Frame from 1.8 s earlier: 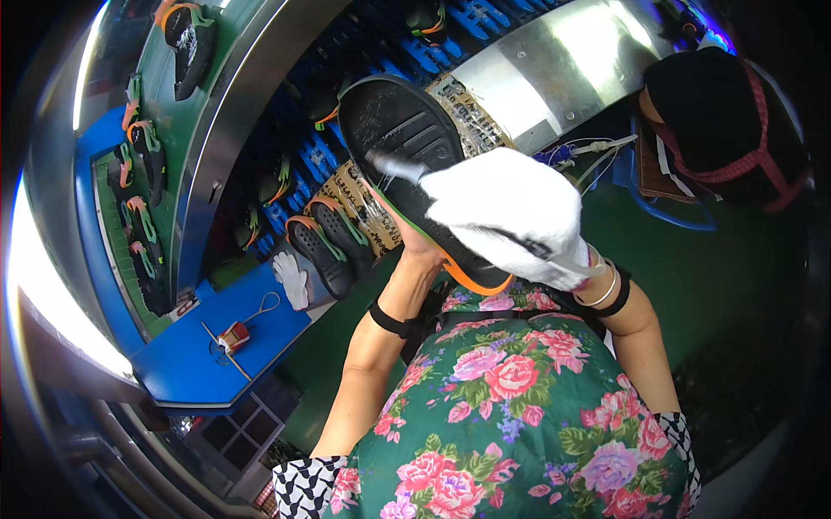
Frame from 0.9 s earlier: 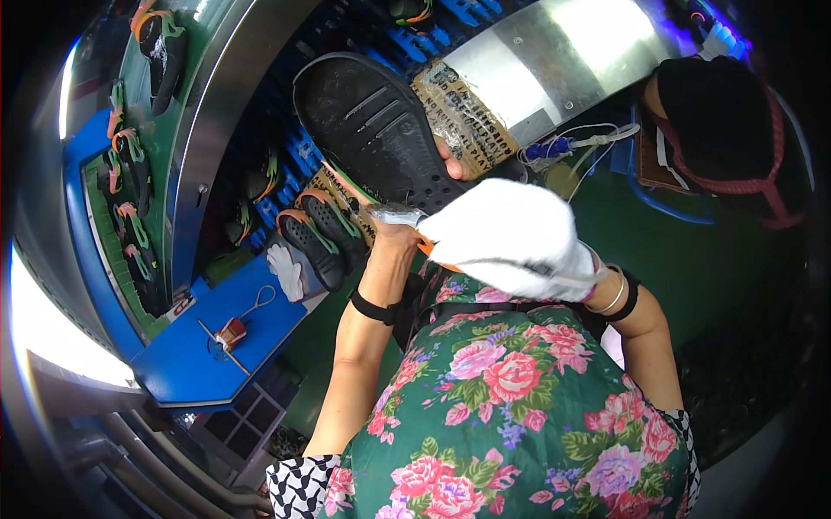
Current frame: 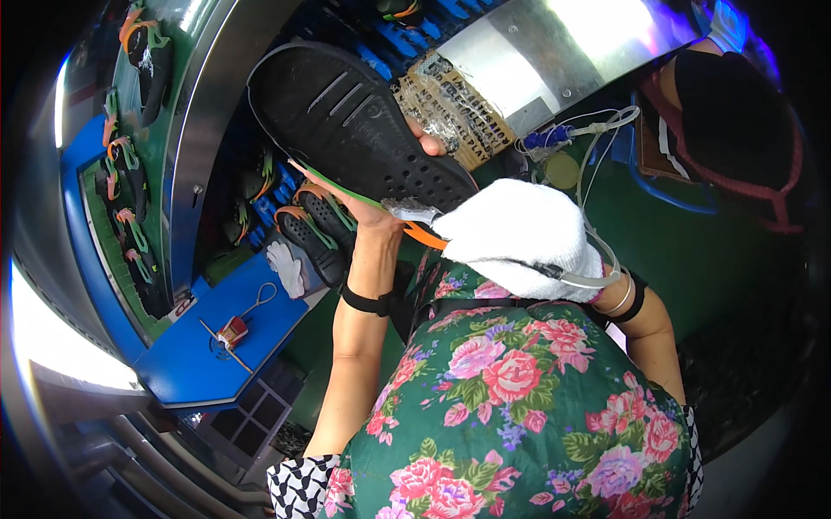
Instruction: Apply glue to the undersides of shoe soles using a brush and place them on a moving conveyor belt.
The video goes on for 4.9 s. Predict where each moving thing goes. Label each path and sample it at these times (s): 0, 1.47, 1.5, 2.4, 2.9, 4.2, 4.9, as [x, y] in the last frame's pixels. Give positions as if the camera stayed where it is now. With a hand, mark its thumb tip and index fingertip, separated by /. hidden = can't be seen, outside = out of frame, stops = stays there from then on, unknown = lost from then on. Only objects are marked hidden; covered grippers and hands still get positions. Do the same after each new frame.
black shoe sole with orange and green trim: [364, 140] [367, 132] [367, 132] [369, 137] [382, 133] [374, 144] [399, 143]
glue brush with feed tube: [441, 221] [471, 219] [471, 221] [477, 237] [477, 241] [492, 234] [487, 264]
left hand: [296, 174]/[391, 109] [314, 151]/[404, 113] [317, 152]/[404, 114] [316, 175]/[407, 119] [311, 177]/[418, 114] [289, 179]/[411, 119] [321, 163]/[431, 113]
right hand: [475, 254]/[456, 246] [501, 244]/[501, 236] [501, 245]/[500, 238] [508, 263]/[505, 258] [510, 280]/[506, 275] [518, 262]/[515, 256] [510, 274]/[507, 267]

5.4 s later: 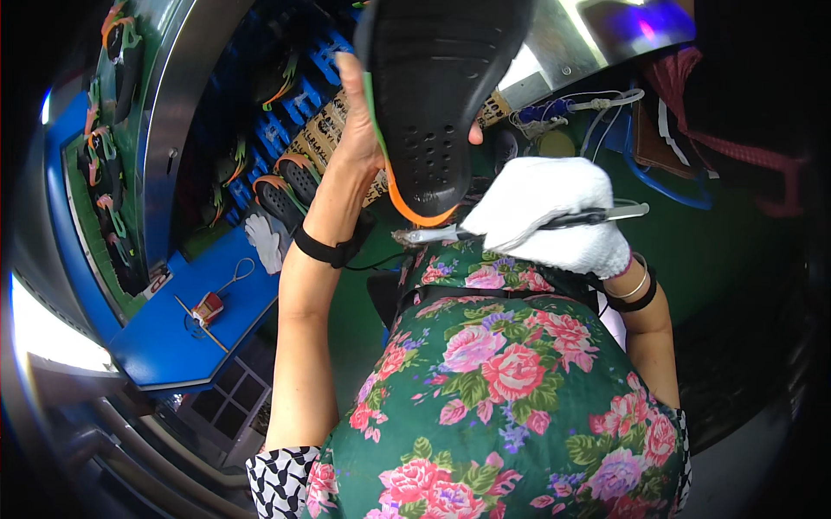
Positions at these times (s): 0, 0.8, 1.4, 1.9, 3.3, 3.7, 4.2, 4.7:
black shoe sole with orange and green trim: [428, 97] [467, 105] [447, 97] [431, 90] [412, 78] [388, 85] [361, 77] [349, 68]
glue brush with feed tube: [465, 232] [461, 182] [474, 176] [475, 94] [408, 74] [399, 117] [434, 84] [416, 161]
left hand: [275, 67]/[408, 18] [417, 38]/[485, 73] [407, 43]/[476, 83] [429, 95]/[458, 89] [383, 104]/[446, 92] [363, 116]/[449, 82] [332, 87]/[411, 37] [315, 85]/[408, 29]
right hand: [507, 249]/[493, 232] [500, 218]/[485, 208] [509, 179]/[505, 172] [499, 107]/[489, 96] [441, 141]/[413, 98] [453, 163]/[435, 134] [479, 145]/[461, 120] [459, 194]/[446, 180]

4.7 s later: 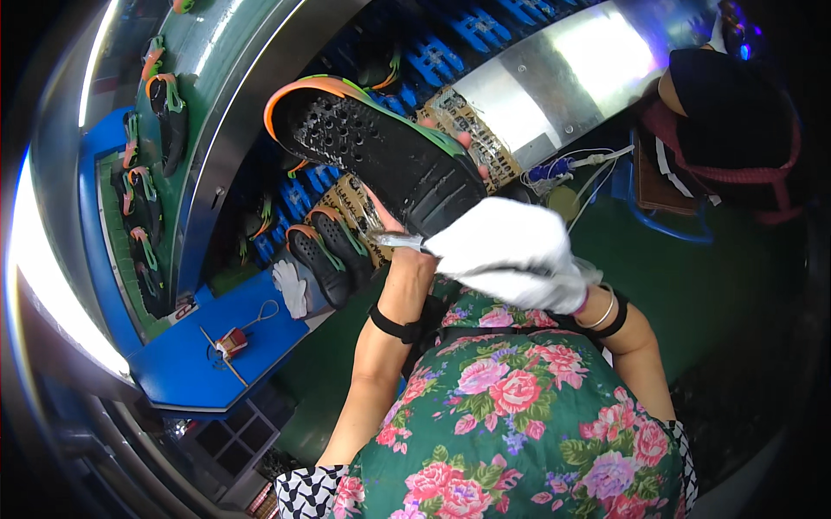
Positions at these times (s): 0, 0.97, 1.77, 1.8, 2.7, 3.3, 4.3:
black shoe sole with orange and green trim: [379, 156] [377, 156] [456, 146] [461, 147] [456, 146] [442, 165] [334, 209]
glue brush with feed tube: [428, 245] [446, 278] [448, 281] [448, 278] [447, 273] [459, 205] [523, 177]
left hand: [351, 168]/[427, 122] [332, 173]/[433, 132] [382, 147]/[446, 137] [388, 148]/[446, 140] [400, 144]/[448, 144] [399, 166]/[445, 152] [317, 229]/[358, 202]
right hand: [462, 271]/[450, 262] [478, 291]/[469, 285] [484, 299]/[461, 296] [488, 303]/[465, 300] [479, 282]/[473, 275] [478, 238]/[458, 233] [545, 172]/[541, 157]

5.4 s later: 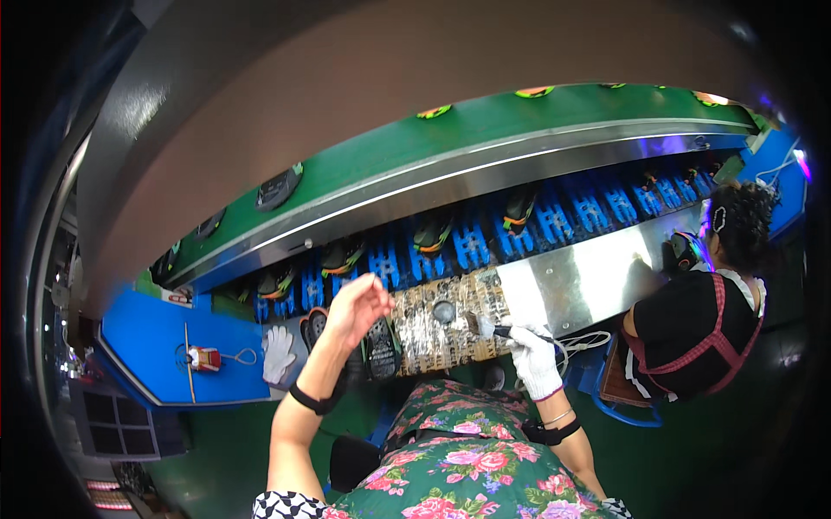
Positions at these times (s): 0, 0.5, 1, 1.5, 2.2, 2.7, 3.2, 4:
black shoe sole with orange and green trim: [435, 112] [431, 111] [396, 158] [438, 298] [492, 329] [485, 330] [464, 331] [467, 317]
glue brush with feed tube: [506, 332] [530, 336] [544, 333] [532, 322] [517, 280] [478, 319] [495, 321] [485, 347]
left hand: [368, 275]/[378, 289] [446, 117]/[423, 91] [357, 193]/[352, 183] [428, 309]/[453, 306] [445, 313]/[493, 305] [429, 325]/[497, 324] [412, 327]/[476, 323] [420, 311]/[501, 333]
right hand: [516, 333]/[515, 324] [541, 342]/[547, 337] [558, 341]/[555, 333] [545, 342]/[541, 321] [515, 333]/[510, 306] [498, 366]/[490, 347] [511, 354]/[511, 338] [490, 385]/[485, 367]

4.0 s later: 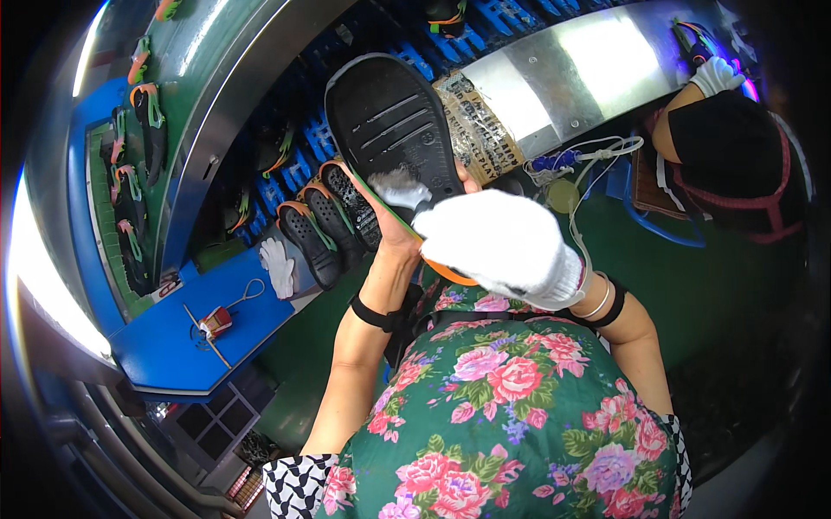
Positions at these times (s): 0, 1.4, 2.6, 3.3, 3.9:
black shoe sole with orange and green trim: [399, 162] [379, 141] [380, 132] [378, 128] [373, 129]
glue brush with feed tube: [426, 206] [454, 216] [473, 225] [484, 224] [479, 232]
left hand: [339, 180]/[457, 165] [306, 174]/[412, 121] [325, 164]/[413, 119] [339, 156]/[428, 129] [302, 183]/[419, 119]
right hand: [455, 257]/[432, 240] [484, 249]/[481, 242] [498, 244]/[499, 236] [507, 241]/[508, 233] [509, 262]/[504, 250]

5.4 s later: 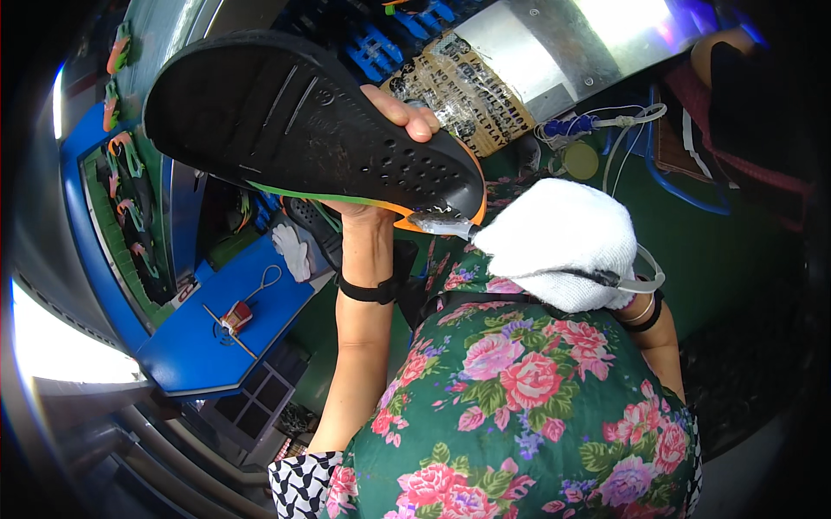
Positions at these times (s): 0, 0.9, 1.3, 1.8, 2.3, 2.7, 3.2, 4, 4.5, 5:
black shoe sole with orange and green trim: [318, 132] [364, 106] [409, 100] [443, 91] [477, 112] [477, 116] [439, 130] [416, 129] [407, 126] [376, 110]
glue brush with feed tube: [474, 232] [488, 221] [478, 211] [470, 210] [483, 215] [486, 214] [472, 143] [408, 134] [389, 123] [382, 185]
left hand: [280, 170]/[386, 111] [296, 136]/[404, 87] [293, 96]/[448, 58] [345, 61]/[471, 67] [422, 52]/[501, 83] [422, 55]/[497, 93] [427, 130]/[464, 120] [364, 142]/[471, 103] [373, 150]/[458, 115] [335, 153]/[431, 82]
right hand: [510, 270]/[506, 268] [518, 237]/[518, 231] [515, 248]/[504, 241] [503, 253]/[479, 245] [522, 246]/[511, 244] [523, 232]/[513, 229] [504, 166]/[486, 154] [467, 195]/[436, 181] [439, 212]/[404, 170] [434, 224]/[411, 217]

